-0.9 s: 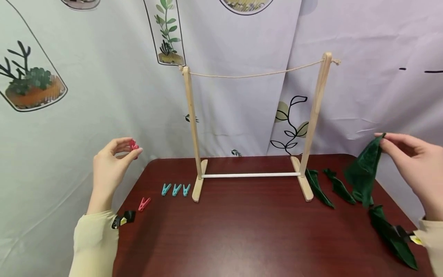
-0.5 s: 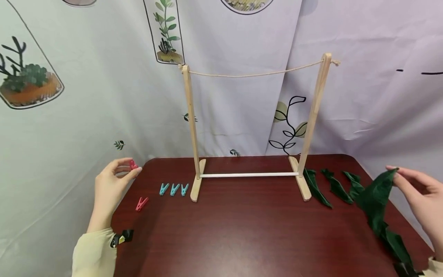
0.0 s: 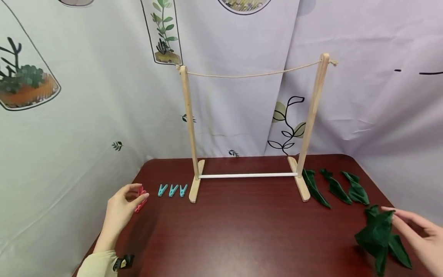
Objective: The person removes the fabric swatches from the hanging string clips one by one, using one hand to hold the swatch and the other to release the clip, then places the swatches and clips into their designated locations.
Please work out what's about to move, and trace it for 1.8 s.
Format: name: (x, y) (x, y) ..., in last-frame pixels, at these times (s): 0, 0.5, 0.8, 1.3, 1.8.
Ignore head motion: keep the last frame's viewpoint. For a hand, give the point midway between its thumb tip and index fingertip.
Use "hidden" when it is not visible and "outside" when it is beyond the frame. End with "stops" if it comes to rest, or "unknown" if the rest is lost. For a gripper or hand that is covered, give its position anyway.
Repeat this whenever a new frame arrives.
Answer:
red plastic clothespin: (142, 191) (147, 196) (151, 197) (156, 199) hidden
dark green fabric swatch: (377, 235) (359, 234) (350, 227) (350, 229) hidden
left hand: (139, 191) (144, 198) (148, 198) (152, 201) unknown
right hand: (388, 213) (369, 209) (357, 205) (351, 206) unknown

